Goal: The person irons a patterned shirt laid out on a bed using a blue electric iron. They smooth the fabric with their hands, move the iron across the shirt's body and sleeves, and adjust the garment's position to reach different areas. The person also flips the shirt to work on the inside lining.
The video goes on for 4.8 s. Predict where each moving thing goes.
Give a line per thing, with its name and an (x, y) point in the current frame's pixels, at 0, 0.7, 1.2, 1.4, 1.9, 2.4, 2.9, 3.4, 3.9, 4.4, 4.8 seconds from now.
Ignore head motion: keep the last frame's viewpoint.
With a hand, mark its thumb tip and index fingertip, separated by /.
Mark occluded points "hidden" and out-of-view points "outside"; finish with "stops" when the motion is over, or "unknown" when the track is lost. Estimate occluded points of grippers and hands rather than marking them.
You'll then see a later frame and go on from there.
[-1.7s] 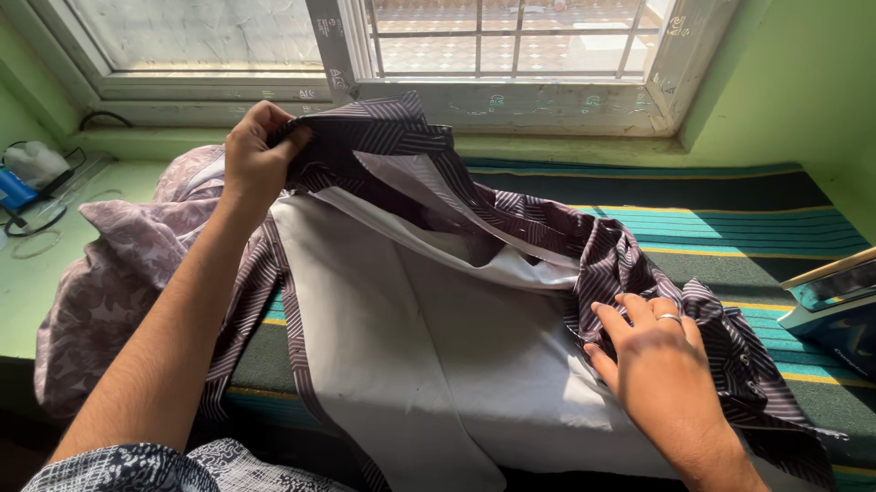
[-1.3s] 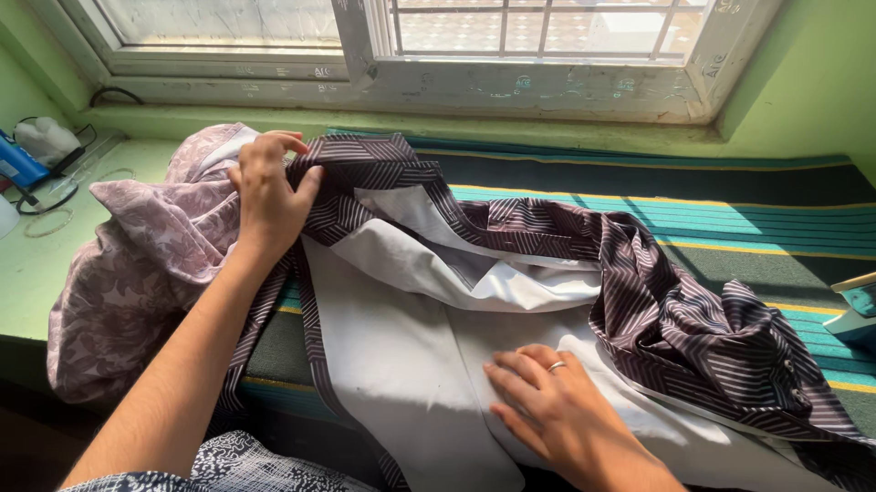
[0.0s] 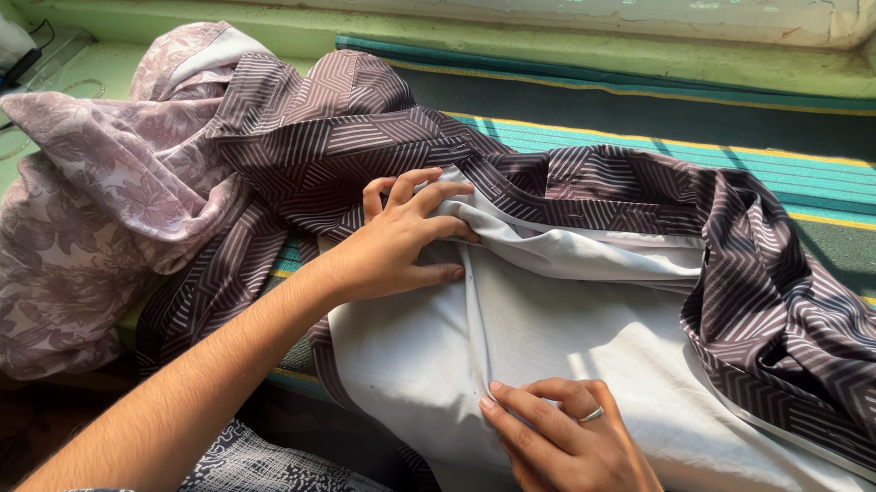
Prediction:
dark striped-pattern shirt with white lining: (527, 294) (528, 296) (522, 297) (520, 297) (515, 300) (517, 303) (530, 305) (513, 262) (508, 255) (515, 262) (511, 252)
left hand: (461, 278)/(467, 243) (458, 300)/(462, 279) (410, 292)/(405, 290) (398, 296)/(372, 292) (377, 276)/(418, 272) (388, 279)/(377, 289) (468, 316)/(467, 244) (459, 342)/(467, 263) stops
right hand: (514, 444)/(491, 403) (509, 445)/(486, 410) (507, 443)/(479, 409) (509, 450)/(479, 410) (509, 450)/(475, 408) (507, 447)/(474, 407) (530, 409)/(531, 389) (476, 325)/(479, 292) (481, 337)/(477, 297) (493, 352)/(496, 314) (495, 353)/(483, 297)

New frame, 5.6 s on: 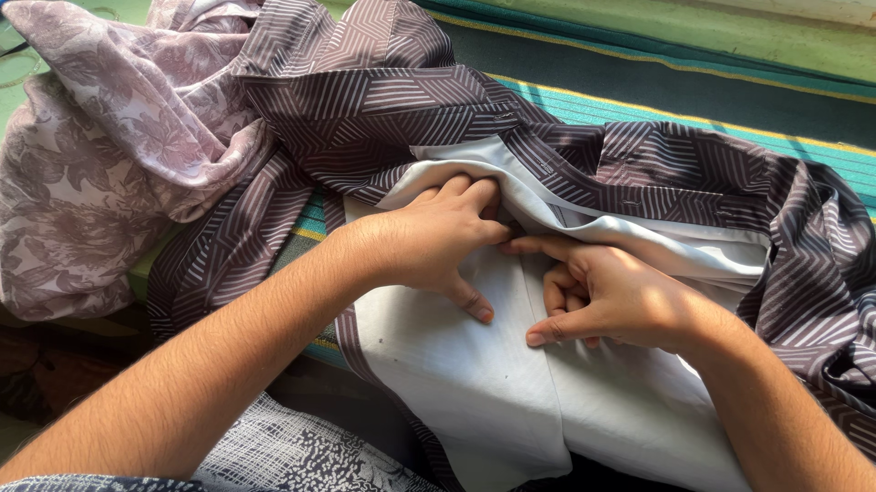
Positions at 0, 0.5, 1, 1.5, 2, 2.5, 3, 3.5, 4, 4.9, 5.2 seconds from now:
dark striped-pattern shirt with white lining: (554, 232) (536, 260) (549, 274) (555, 282) (554, 280) (562, 260) (558, 282) (562, 279) (555, 290) (560, 296) (548, 294)
left hand: (478, 330)/(503, 236) (469, 331)/(505, 232) (459, 328)/(510, 224) (453, 322)/(504, 217) (453, 323)/(512, 216) (445, 312)/(511, 213) (456, 297)/(524, 219) (449, 318)/(515, 219) (500, 266)/(453, 236) (422, 255)/(403, 250) (375, 253)/(364, 243)
right hand: (526, 344)/(515, 275) (527, 316)/(513, 245) (567, 257)/(536, 292) (610, 246)/(549, 264) (639, 481)/(569, 472) (542, 399)/(467, 319) (444, 463)/(395, 362) (523, 452)/(486, 443) (529, 240)/(541, 227) (527, 243)/(535, 233) (509, 261)/(494, 221)

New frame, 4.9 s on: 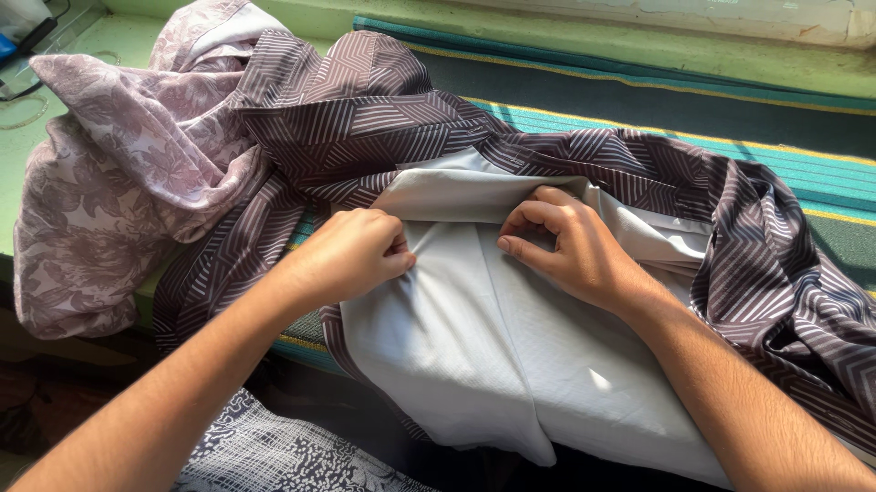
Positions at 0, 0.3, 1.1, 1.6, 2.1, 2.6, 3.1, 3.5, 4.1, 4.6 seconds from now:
dark striped-pattern shirt with white lining: (534, 294) (521, 292) (515, 290) (495, 301) (477, 304) (480, 316) stops
left hand: (407, 261)/(390, 258) (363, 261)/(353, 252) (378, 260)/(380, 222) (368, 253)/(387, 221) (384, 315)/(396, 216) (386, 328)/(404, 216) stops
right hand: (500, 246)/(509, 237) (483, 262)/(469, 227) (479, 240)/(480, 206) (457, 265)/(436, 235) (402, 284)/(404, 243) (407, 318)/(405, 270) (412, 315)/(403, 258) (414, 313)/(409, 257) (415, 316)/(406, 265) (412, 321)/(398, 277)

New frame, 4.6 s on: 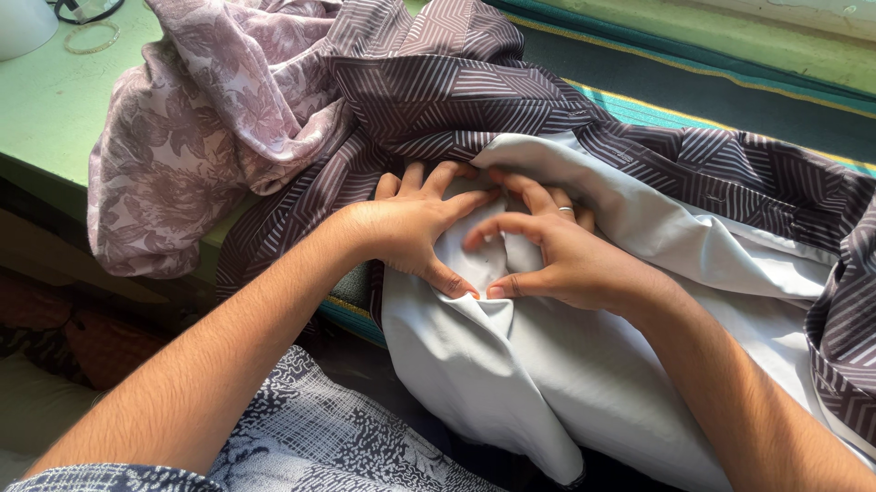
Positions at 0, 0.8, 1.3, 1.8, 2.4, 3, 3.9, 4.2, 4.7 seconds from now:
dark striped-pattern shirt with white lining: (561, 314) (560, 327) (557, 323) (560, 251) (563, 269) (564, 272) (566, 271) (560, 276) (568, 274)
left hand: (453, 313)/(486, 195) (451, 311)/(480, 196) (450, 327)/(487, 189) (440, 339)/(488, 188) (406, 336)/(477, 195) (399, 335)/(476, 196) (402, 328)/(472, 198) (396, 321)/(469, 196) (396, 320)/(462, 190)
right hand: (487, 307)/(475, 259) (497, 308)/(476, 224) (508, 282)/(466, 293) (549, 279)/(504, 341) (578, 436)/(497, 415) outside/(513, 459) (633, 442)/(517, 405) outside/(417, 431) (527, 463)/(447, 411)

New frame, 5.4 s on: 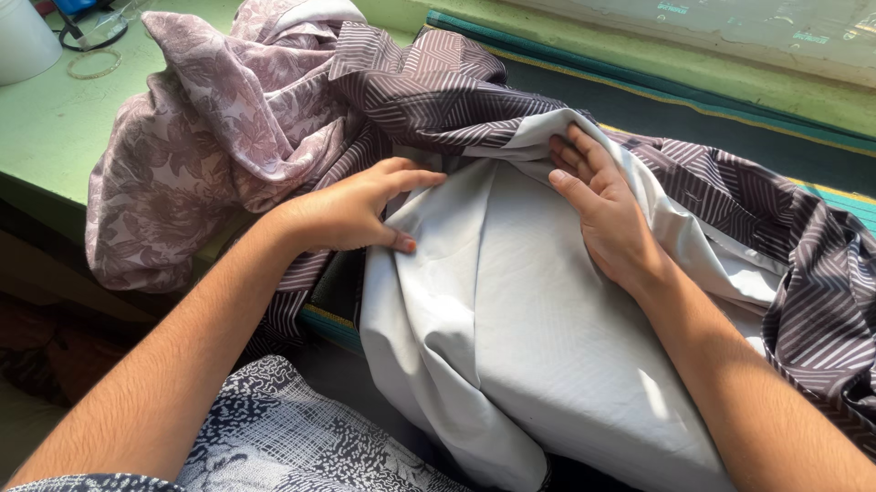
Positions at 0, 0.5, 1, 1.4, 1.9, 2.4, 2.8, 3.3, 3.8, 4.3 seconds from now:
dark striped-pattern shirt with white lining: (547, 273) (570, 258) (545, 270) (540, 259) (549, 241) (543, 272) (538, 275) (546, 276) (543, 277) (541, 292)
left hand: (414, 258)/(445, 172) (415, 244)/(424, 187) (402, 254)/(417, 161) (402, 251)/(428, 152) (392, 256)/(434, 162) (382, 178)/(370, 191) (325, 136)/(293, 135) (509, 218)/(504, 197) (473, 203)/(446, 159) (523, 253)/(504, 200)
right hand: (555, 173)/(567, 129) (436, 319)/(399, 281) (486, 191)/(487, 178) (510, 175)/(513, 165) (436, 292)/(414, 238) (525, 187)/(533, 173) (524, 189)/(533, 169) (527, 190)/(534, 182) (583, 174)/(589, 171) (516, 181)/(533, 175)

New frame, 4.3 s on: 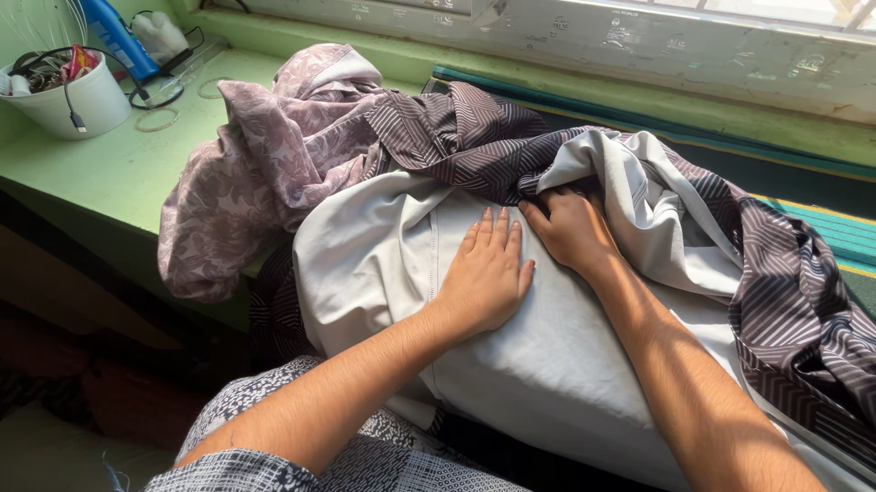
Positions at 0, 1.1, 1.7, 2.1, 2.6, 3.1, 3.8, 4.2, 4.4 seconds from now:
dark striped-pattern shirt with white lining: (547, 301) (576, 297) (630, 297) (617, 289) (645, 312) (631, 303) (601, 303) (597, 294) (593, 271)
left hand: (529, 265)/(511, 221) (518, 250)/(512, 218) (640, 183)/(643, 178) (606, 151)/(603, 150) (682, 193)/(633, 202) (539, 106)/(578, 109) (589, 177)/(563, 129) (567, 132)/(561, 139) (536, 110)/(581, 100)
right hand: (521, 205)/(536, 201) (744, 368)/(758, 331) (864, 352)/outside (864, 357)/outside (607, 429)/(597, 411) (562, 452)/(549, 462) (850, 359)/outside outside outside

